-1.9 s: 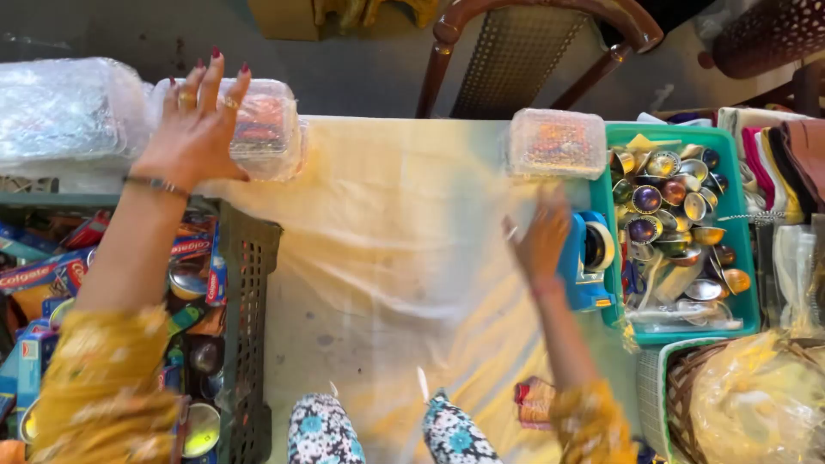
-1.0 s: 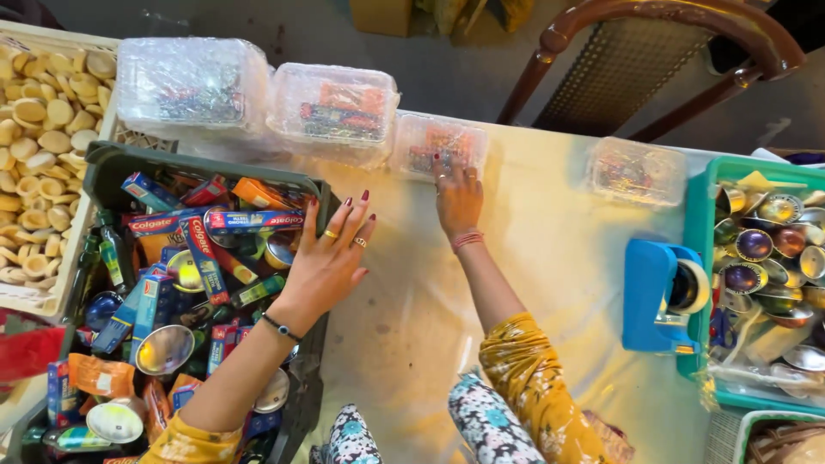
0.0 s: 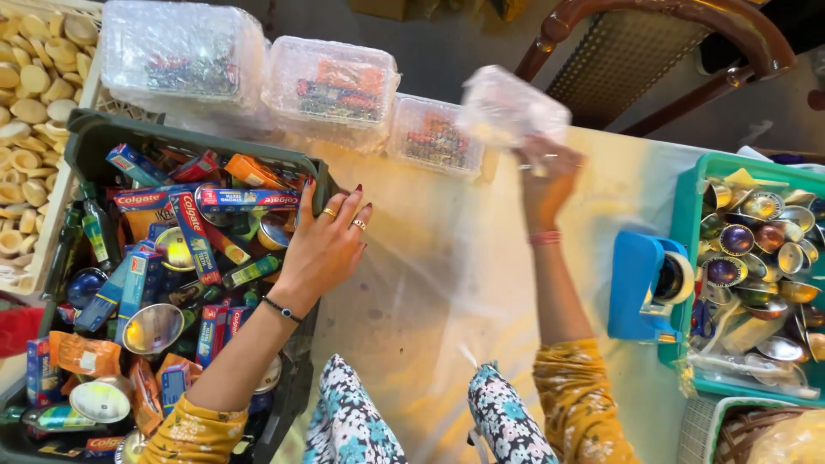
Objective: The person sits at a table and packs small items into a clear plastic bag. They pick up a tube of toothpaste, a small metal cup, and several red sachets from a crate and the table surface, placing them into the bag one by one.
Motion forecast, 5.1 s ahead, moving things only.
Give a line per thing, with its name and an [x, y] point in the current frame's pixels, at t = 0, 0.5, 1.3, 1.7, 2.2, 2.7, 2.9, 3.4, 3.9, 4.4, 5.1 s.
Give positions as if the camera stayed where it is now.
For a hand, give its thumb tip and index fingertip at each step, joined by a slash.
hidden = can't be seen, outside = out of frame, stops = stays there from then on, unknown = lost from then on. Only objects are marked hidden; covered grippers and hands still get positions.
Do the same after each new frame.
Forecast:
clear plastic box with toiletries and cup: [514, 111] [450, 139] stops
small dark green bottle: hidden hidden hidden [249, 211] [274, 215] [267, 214] [271, 218] [399, 257] [480, 310] stops
left hand: [362, 247]/[367, 206] [369, 251]/[371, 220] [274, 206]/[240, 178] [225, 235]/[219, 229] [255, 251]/[264, 202] [269, 241]/[265, 216] [274, 235]/[262, 225] [381, 289]/[369, 275] [459, 315]/[444, 287] [253, 281]/[230, 267] [453, 329]/[450, 324]
right hand: [521, 153]/[528, 144] [451, 210]/[470, 174] [489, 399]/[491, 391] [500, 369]/[493, 363] [502, 365]/[495, 361] [505, 370]/[498, 364] [506, 370]/[501, 365] [507, 372]/[501, 366] [510, 370]/[503, 364] [509, 367]/[502, 363] [511, 374]/[505, 366]

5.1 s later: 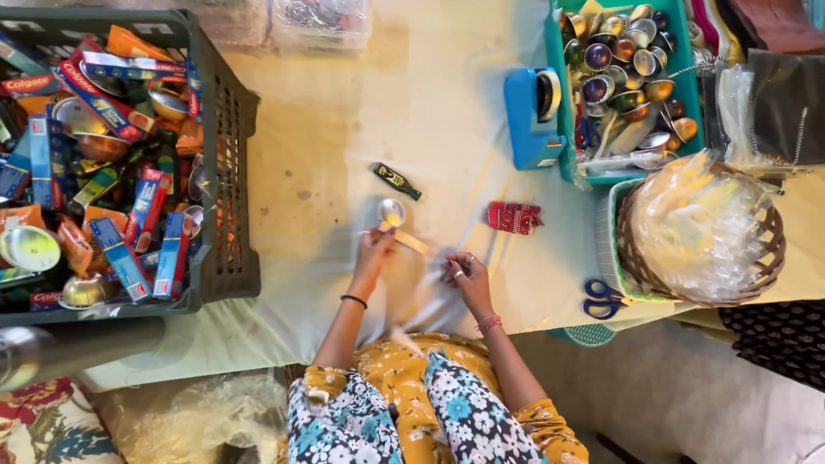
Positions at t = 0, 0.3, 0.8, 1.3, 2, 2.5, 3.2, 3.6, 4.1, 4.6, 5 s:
small red and blue toothpaste carton: [407, 240] [414, 248] [401, 256] [402, 254] [399, 254] [410, 246] [406, 249] [418, 255] [444, 247] [422, 240] [415, 244]
red patterned cloth: [514, 217] [515, 218] [429, 242] [435, 238] [420, 247] [442, 226] [433, 228] [442, 228] [435, 225] [404, 238] [397, 242]
left hand: [396, 235]/[394, 234] [404, 252]/[393, 235] [410, 260]/[407, 244] [405, 259]/[404, 244] [398, 247]/[402, 249] [393, 249]/[403, 247] [393, 249]/[399, 251] [405, 256]/[411, 256] [431, 272]/[427, 255] [425, 264]/[415, 256] [419, 268]/[406, 254]
right hand: [454, 262]/[449, 258] [483, 231]/[502, 209] [431, 266]/[423, 242] [430, 255]/[426, 239] [426, 281]/[408, 253] [435, 256]/[431, 227] [428, 264]/[420, 241] [432, 244]/[430, 238] [464, 227]/[453, 232] [437, 242]/[423, 238] [420, 254]/[413, 245]

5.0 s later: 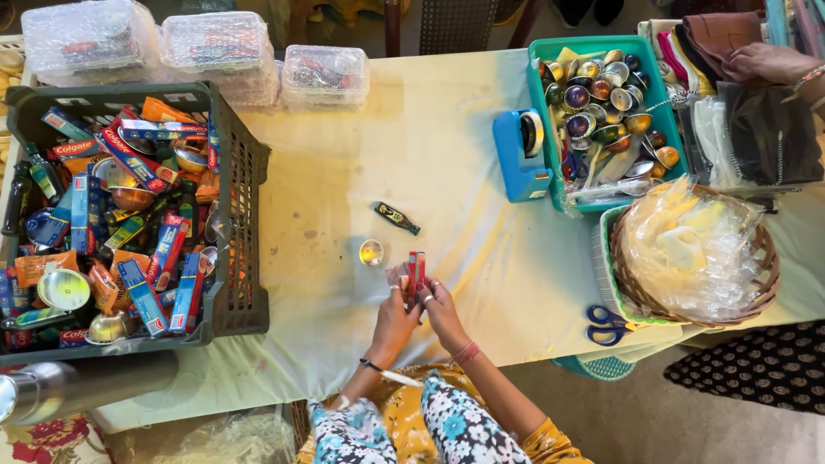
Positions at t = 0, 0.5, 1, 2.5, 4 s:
small red and blue toothpaste carton: [416, 276] [435, 299] [409, 257] [405, 277] [430, 297]
red patterned cloth: [400, 276] [421, 263] [412, 271] [410, 289] [427, 282]
left hand: [422, 299]/[408, 286] [445, 329]/[415, 272] [435, 286]/[396, 234] [432, 295]/[387, 237] [456, 324]/[418, 255]
right hand: [421, 286]/[415, 278] [432, 260]/[424, 262] [422, 271]/[414, 267] [415, 292]/[413, 271] [425, 272]/[424, 249]

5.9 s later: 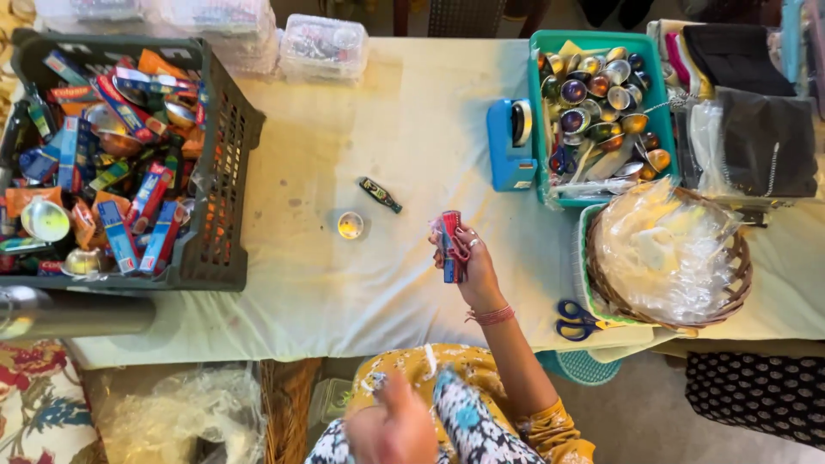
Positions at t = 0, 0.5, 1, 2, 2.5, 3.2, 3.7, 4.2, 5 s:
small red and blue toothpaste carton: [451, 247] [413, 238] [417, 206] [410, 211] [384, 204] [398, 214] [385, 200] [379, 195] [375, 197]
red patterned cloth: [440, 240] [416, 237] [421, 228] [412, 197] [398, 217] [423, 197] [395, 210] [376, 209] [366, 216]
left hand: [390, 348]/[378, 314] [422, 249]/[409, 183] [437, 257]/[417, 168] [395, 192]/[425, 183] [374, 190]/[395, 189] [391, 190]/[413, 184] [378, 193]/[391, 177] [345, 187]/[378, 169] [353, 189]/[379, 175]
right hand: [461, 229]/[444, 221] [420, 214]/[420, 200] [430, 226]/[423, 215] [415, 215]/[426, 183] [423, 226]/[439, 201] [438, 219]/[440, 206] [382, 242]/[388, 210] [366, 255]/[368, 214] [373, 256]/[375, 214]

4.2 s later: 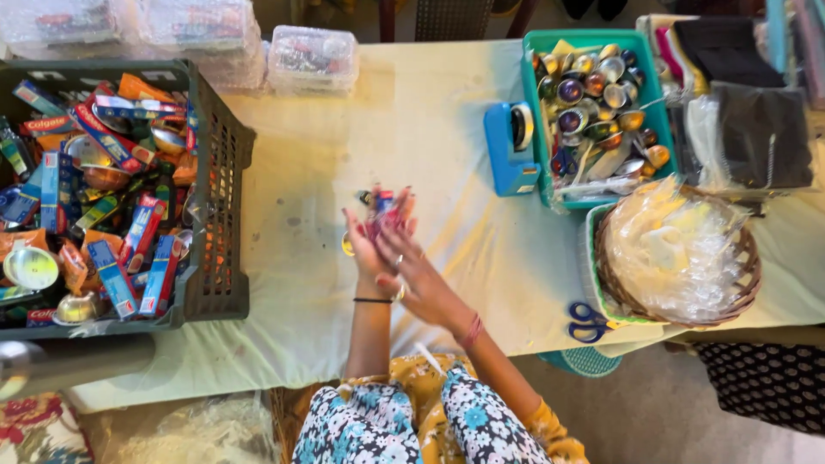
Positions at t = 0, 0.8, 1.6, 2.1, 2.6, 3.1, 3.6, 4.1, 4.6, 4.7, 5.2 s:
small red and blue toothpaste carton: [384, 210] [380, 212] [393, 226] [392, 226] [391, 225] [387, 230] [399, 233] [413, 236] [418, 225] [418, 223] [408, 219]
red patterned cloth: [385, 227] [377, 235] [385, 225] [388, 210] [385, 225] [390, 243] [392, 226] [405, 203] [444, 215] [444, 215] [426, 222]
left hand: [348, 206]/[380, 184] [357, 207]/[382, 190] [378, 210]/[386, 187] [381, 213]/[395, 188] [369, 202]/[379, 182] [368, 211]/[378, 202] [393, 204]/[413, 200] [402, 204]/[419, 189] [423, 211]/[416, 189] [425, 212]/[414, 189] [399, 200]/[402, 190]
right hand: [380, 275]/[378, 233] [388, 277]/[386, 233] [388, 266]/[391, 224] [392, 249]/[401, 205] [392, 266]/[401, 223] [401, 261]/[400, 233] [406, 250]/[402, 227] [416, 226]/[414, 199] [455, 217]/[451, 216] [456, 219]/[457, 217] [434, 229]/[431, 228]

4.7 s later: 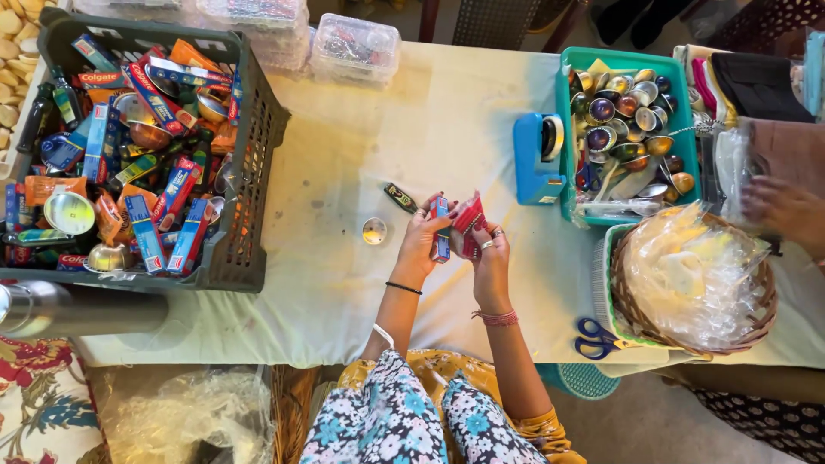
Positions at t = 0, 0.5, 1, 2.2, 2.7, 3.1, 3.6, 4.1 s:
small red and blue toothpaste carton: [440, 228] [430, 223] [425, 208] [437, 222] [470, 232] [467, 228] [488, 243] [465, 221]
red patterned cloth: [468, 223] [450, 228] [446, 224] [452, 233] [481, 216] [474, 213] [483, 250] [472, 227]
left hand: [449, 218]/[440, 194] [424, 202]/[427, 193] [431, 197]/[436, 186] [412, 203]/[429, 207] [465, 218]/[463, 210] [469, 214]/[457, 211] [479, 245]/[473, 267] [458, 230]/[457, 244]
right hand: [479, 229]/[480, 227] [458, 236]/[455, 235] [442, 239]/[439, 231] [459, 238]/[458, 223] [493, 221]/[494, 201] [474, 214]/[476, 205] [507, 215]/[500, 210] [475, 226]/[469, 211]

